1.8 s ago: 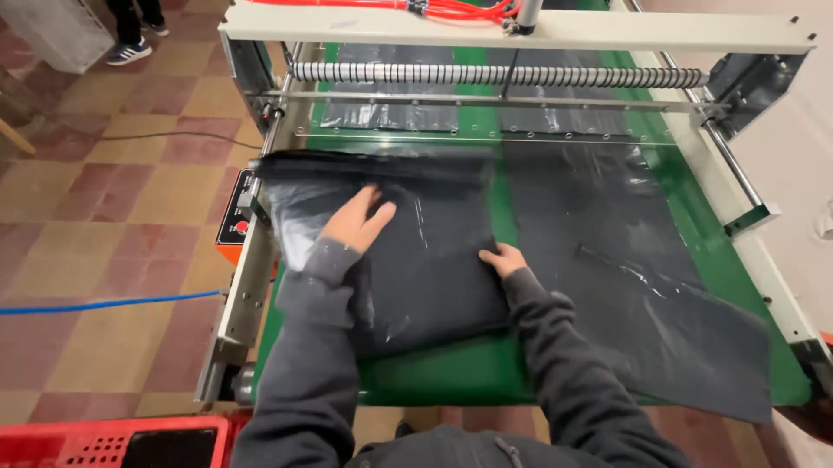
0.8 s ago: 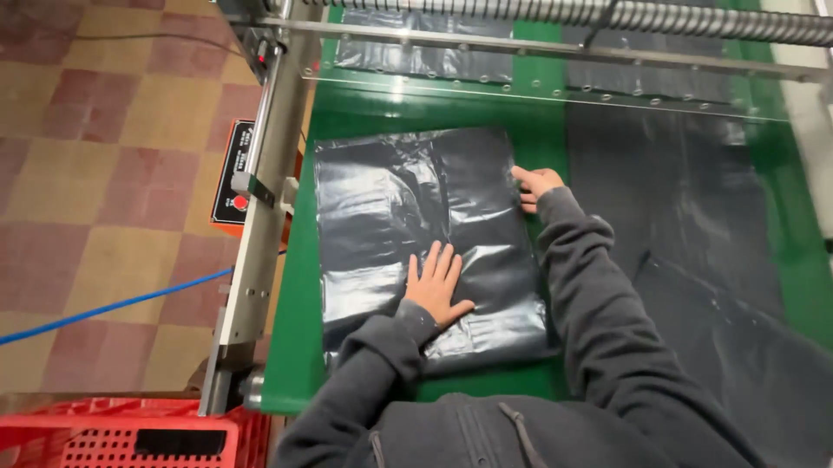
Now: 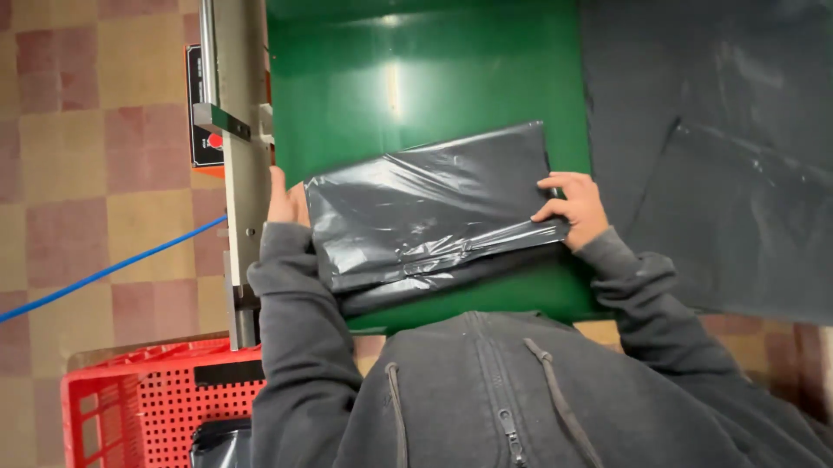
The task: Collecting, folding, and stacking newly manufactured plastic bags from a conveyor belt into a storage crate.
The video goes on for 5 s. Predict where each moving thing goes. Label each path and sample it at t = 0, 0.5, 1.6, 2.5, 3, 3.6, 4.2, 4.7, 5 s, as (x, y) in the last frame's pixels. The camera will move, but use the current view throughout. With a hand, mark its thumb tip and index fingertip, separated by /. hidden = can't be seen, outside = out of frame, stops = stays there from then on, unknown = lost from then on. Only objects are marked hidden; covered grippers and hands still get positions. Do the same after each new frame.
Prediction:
black plastic bag bundle: (432, 211) (446, 209) (454, 286) stops
black plastic bag bundle: (716, 169) (716, 169) (691, 174) (707, 66) (675, 96) (678, 93) (705, 170) (773, 196) (783, 245)
left hand: (269, 185)/(306, 169) (387, 306)/(381, 292) (509, 223)/(495, 190) (577, 181)/(574, 165) (565, 208)/(546, 217) (630, 177)/(607, 142) (546, 132)/(521, 121) (682, 278)/(685, 273) (726, 274)/(712, 273)
right hand: (535, 222)/(537, 216) (467, 291)/(453, 252) (773, 243)/(812, 209) outside outside outside (824, 201)/(823, 198) (728, 288)/(730, 252) (775, 332)/(759, 325)

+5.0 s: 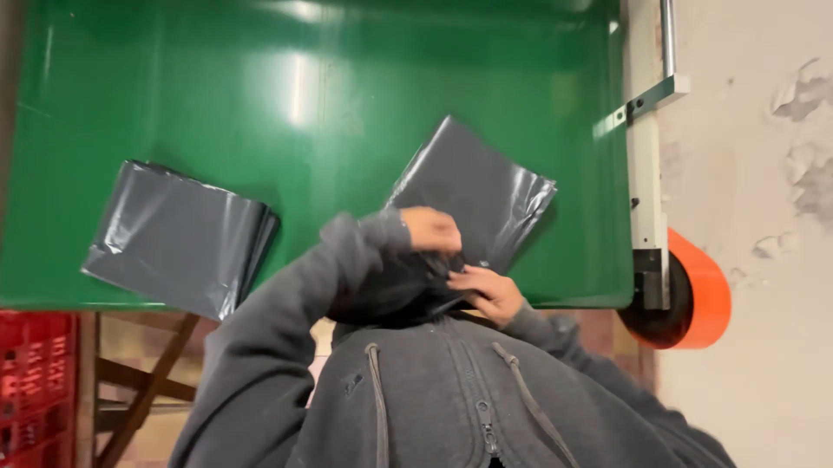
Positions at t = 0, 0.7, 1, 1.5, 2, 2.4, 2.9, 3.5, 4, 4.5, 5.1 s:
black plastic bag bundle: (180, 241) (180, 241) (180, 241) (198, 235) (217, 229) outside outside hidden hidden hidden hidden
black plastic bag bundle: (462, 208) (498, 210) (472, 202) (243, 200) (170, 239) outside outside outside stops
black plastic bag bundle: hidden hidden hidden hidden hidden hidden hidden hidden (96, 112) (96, 112) (138, 269)
black plastic bag bundle: hidden hidden hidden hidden hidden hidden hidden hidden (428, 54) (428, 54) (454, 167)
left hand: (442, 240)/(441, 242) (449, 185)/(424, 177) (382, 221)/(363, 209) (163, 176)/(138, 171) (57, 264)/(31, 243) outside outside outside (243, 336)/(246, 326) (208, 313)/(223, 315) (61, 428)/(68, 404)
right hand: (462, 289)/(451, 282) (534, 248)/(534, 243) (471, 209)/(476, 187) (280, 211)/(293, 190) (197, 219)/(198, 195) outside outside (176, 330)/(175, 327) (437, 316)/(430, 312) (450, 322)/(444, 313) (512, 267)/(494, 235)

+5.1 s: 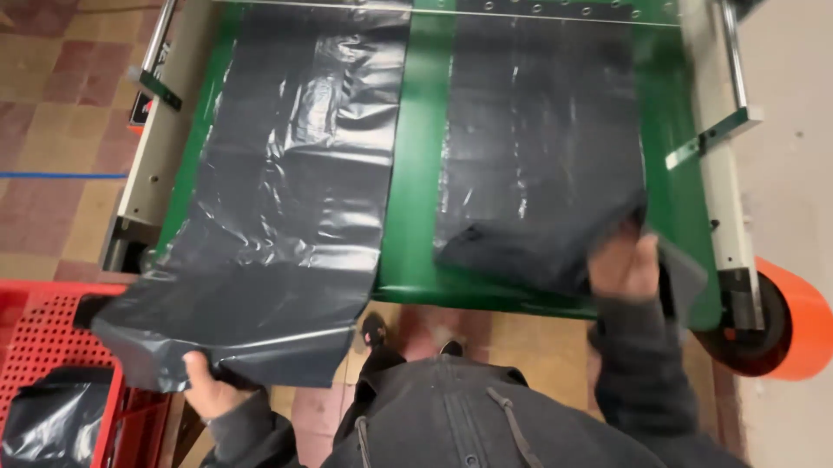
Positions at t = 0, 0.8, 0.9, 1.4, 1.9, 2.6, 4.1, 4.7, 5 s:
black plastic bag bundle: (286, 208) (307, 105) (313, 103) (316, 149) (315, 149) (304, 147) (293, 220) (308, 226) (308, 226)
black plastic bag bundle: (544, 162) (535, 165) (535, 165) (535, 165) (535, 165) (535, 165) (535, 165) (551, 158) (574, 128)
left hand: (198, 347)/(200, 335) (220, 144)/(195, 136) (219, 174)/(198, 179) (223, 209)/(218, 211) (249, 186)/(230, 167) (233, 117)/(283, 126) (237, 207)/(230, 205) (485, 133)/(481, 98) (475, 82)/(473, 75)
right hand: (607, 247)/(586, 220) (396, 133)/(408, 140) (397, 141)/(413, 147) (408, 167)/(421, 171) (393, 85)/(412, 63) (354, 83)/(346, 70) (375, 253)/(369, 240) (614, 186)/(630, 158) (642, 114)/(656, 105)

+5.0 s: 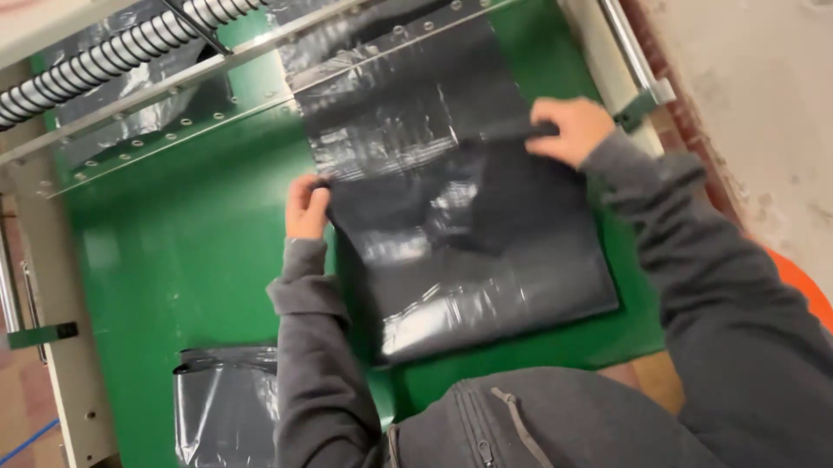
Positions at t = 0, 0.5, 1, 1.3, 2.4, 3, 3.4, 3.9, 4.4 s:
black plastic bag bundle: (228, 409) (228, 409) (228, 409) (228, 409) (228, 409) (228, 409) (228, 409) (269, 416) (313, 423)
black plastic bag bundle: (456, 208) (443, 188) (441, 229) (448, 240) (469, 311) (527, 304) (554, 326) (308, 378) (305, 406)
left hand: (337, 198)/(332, 191) (383, 315)/(383, 311) (403, 320)/(372, 302) (459, 242)/(453, 229) (456, 394)/(453, 391) (461, 317)/(449, 316) (462, 346)/(458, 339) (234, 429)/(221, 423) (238, 460)/(228, 446)
right hand: (522, 153)/(534, 134) (471, 69)/(477, 49) (463, 113)/(462, 90) (457, 127)/(453, 94) (474, 402)/(449, 372) (600, 329)/(587, 324) (595, 320)/(595, 312) (359, 389)/(367, 362) (322, 397)/(295, 356)

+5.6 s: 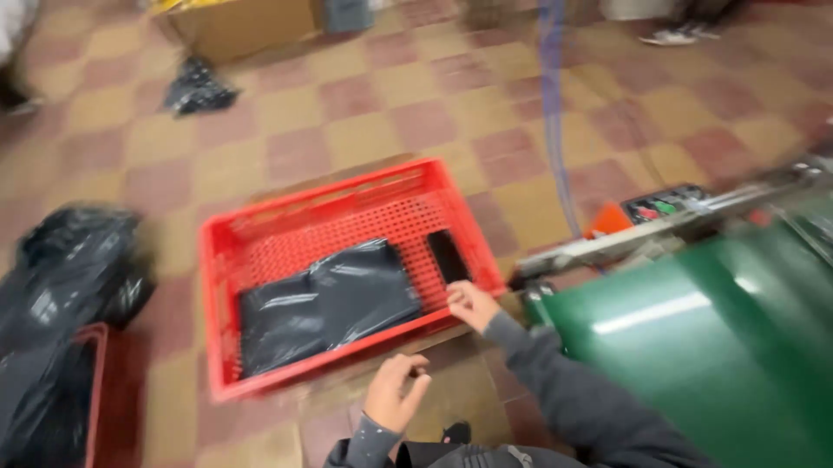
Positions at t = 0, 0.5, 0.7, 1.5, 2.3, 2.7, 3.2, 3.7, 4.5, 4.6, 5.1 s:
black plastic bag bundle: hidden hidden outside outside (698, 441) (713, 420) (717, 418) (729, 426) (743, 446) outside outside
left hand: (426, 377)/(426, 366) outside outside (578, 453)/(575, 467) (624, 467)/(623, 458) outside/(817, 454) (633, 381)/(603, 357) (618, 378)/(606, 367) (756, 425)/(766, 428) (733, 357)/(752, 398) (656, 377)/(653, 351)
right hand: (454, 309)/(453, 292) outside outside outside outside outside outside outside outside outside outside

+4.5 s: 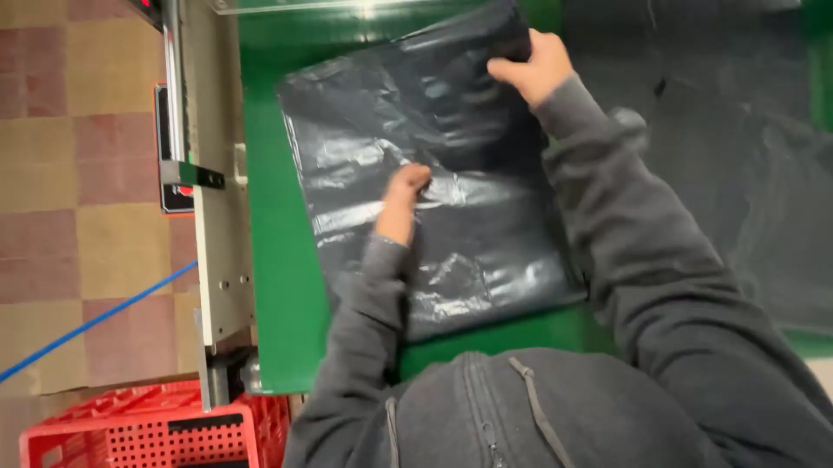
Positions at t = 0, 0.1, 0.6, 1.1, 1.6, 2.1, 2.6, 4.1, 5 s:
black plastic bag bundle: (429, 182) (437, 213) (427, 250) (454, 298) (422, 296) (461, 314) stops
black plastic bag bundle: (716, 169) (716, 169) (716, 169) (716, 169) (716, 169) (706, 186) (725, 209) (740, 201) (764, 245)
left hand: (403, 189)/(415, 167) (335, 176)/(384, 169) (326, 282)/(304, 263) (427, 362)/(426, 355) (363, 302)/(350, 301) (589, 266)/(562, 250) (597, 272)/(582, 272) (562, 158)/(598, 157) (732, 202)/(717, 233)
right hand: (499, 80)/(509, 67) (520, 136)/(531, 120) (558, 284)/(541, 272) (459, 380)/(439, 360) (531, 330)/(513, 328) (785, 253)/(803, 255) (814, 201)/(819, 197) outside/(818, 229) (750, 306)/(742, 306)

